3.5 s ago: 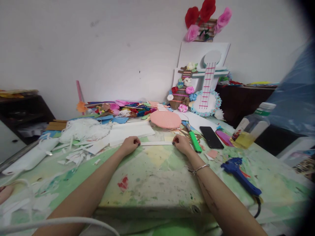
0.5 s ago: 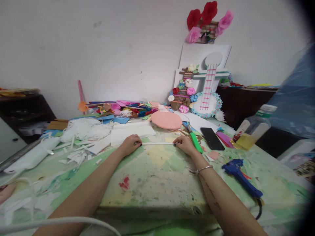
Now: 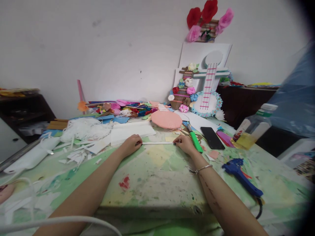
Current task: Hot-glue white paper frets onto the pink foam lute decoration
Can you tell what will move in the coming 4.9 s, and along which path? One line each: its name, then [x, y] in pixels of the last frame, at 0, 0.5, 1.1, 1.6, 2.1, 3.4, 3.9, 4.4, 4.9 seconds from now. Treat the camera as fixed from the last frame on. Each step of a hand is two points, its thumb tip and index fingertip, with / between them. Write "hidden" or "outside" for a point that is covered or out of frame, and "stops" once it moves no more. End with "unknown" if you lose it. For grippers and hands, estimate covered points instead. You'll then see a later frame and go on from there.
white paper strip: [158, 143] [159, 143] [164, 145] [165, 158] [159, 159] [159, 162] [159, 161] [158, 163] [158, 164]
left hand: [140, 144]/[141, 146] [141, 142]/[144, 144] [146, 141]/[146, 144] [162, 139]/[161, 143] [161, 145]/[163, 147] [160, 152]/[164, 143] [158, 163]/[165, 142] stops
right hand: [176, 143]/[173, 143] [176, 143]/[175, 143] [183, 148]/[179, 150] [171, 177]/[166, 176] [155, 183]/[152, 180] [156, 183]/[153, 181] [156, 183]/[153, 179] [189, 186]/[184, 176] [241, 183]/[248, 180]

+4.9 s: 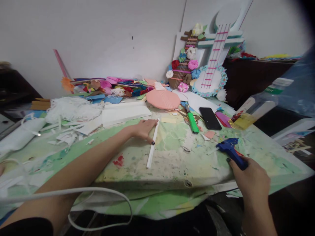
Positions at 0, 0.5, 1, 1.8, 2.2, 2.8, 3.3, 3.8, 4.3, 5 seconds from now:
blue hot glue gun: [231, 150] [229, 147] [258, 127] [174, 114] [176, 117] [173, 118] [172, 119] [172, 119] [172, 119] [172, 122]
right hand: [232, 160]/[239, 157] [227, 152]/[233, 152] [244, 137]/[245, 136] [169, 119]/[170, 119] [172, 120]/[174, 124] [170, 122]/[173, 126] [169, 122]/[173, 126] [170, 123]/[171, 125] [169, 123]/[172, 126] [170, 126]/[168, 125]

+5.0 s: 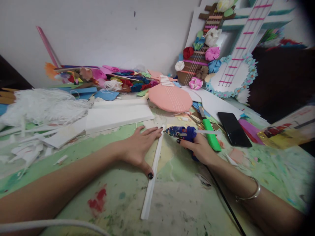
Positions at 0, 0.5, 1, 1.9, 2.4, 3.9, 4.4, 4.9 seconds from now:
blue hot glue gun: [184, 134] [184, 138] [185, 144] [185, 152] [185, 159] [187, 181] [188, 187] [188, 201]
right hand: [180, 141]/[177, 138] [179, 145]/[175, 141] [178, 152]/[173, 140] [179, 161]/[175, 151] [181, 169]/[178, 166] [184, 193]/[184, 188] [184, 201]/[185, 199] [183, 215]/[185, 220]

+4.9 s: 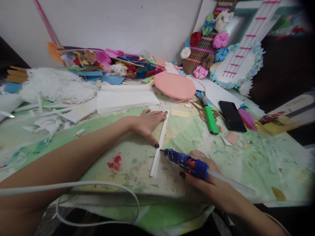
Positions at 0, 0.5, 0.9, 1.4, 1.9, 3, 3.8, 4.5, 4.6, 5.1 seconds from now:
blue hot glue gun: [190, 164] [189, 165] [188, 158] [189, 169] [188, 161] [188, 161] [190, 177] [189, 192] stops
right hand: [186, 172]/[186, 177] [185, 173]/[184, 179] [185, 166]/[184, 169] [185, 175]/[186, 182] [186, 168]/[188, 175] [185, 169]/[185, 168] [187, 184]/[189, 190] [186, 199]/[195, 204] stops

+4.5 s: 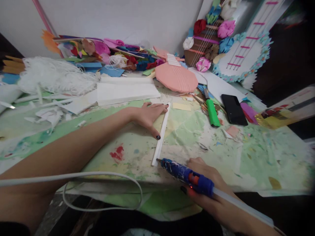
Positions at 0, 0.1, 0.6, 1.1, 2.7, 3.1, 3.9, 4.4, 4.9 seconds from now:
blue hot glue gun: [191, 178] [191, 178] [190, 177] [192, 180] [266, 154] [262, 154] [270, 160] stops
right hand: [187, 185]/[196, 190] [187, 187]/[195, 192] [187, 186]/[195, 191] [188, 188]/[197, 193] [262, 160]/[268, 160] [258, 162]/[272, 156] [155, 182]/[149, 166] [154, 184]/[150, 167] [156, 186]/[152, 167]

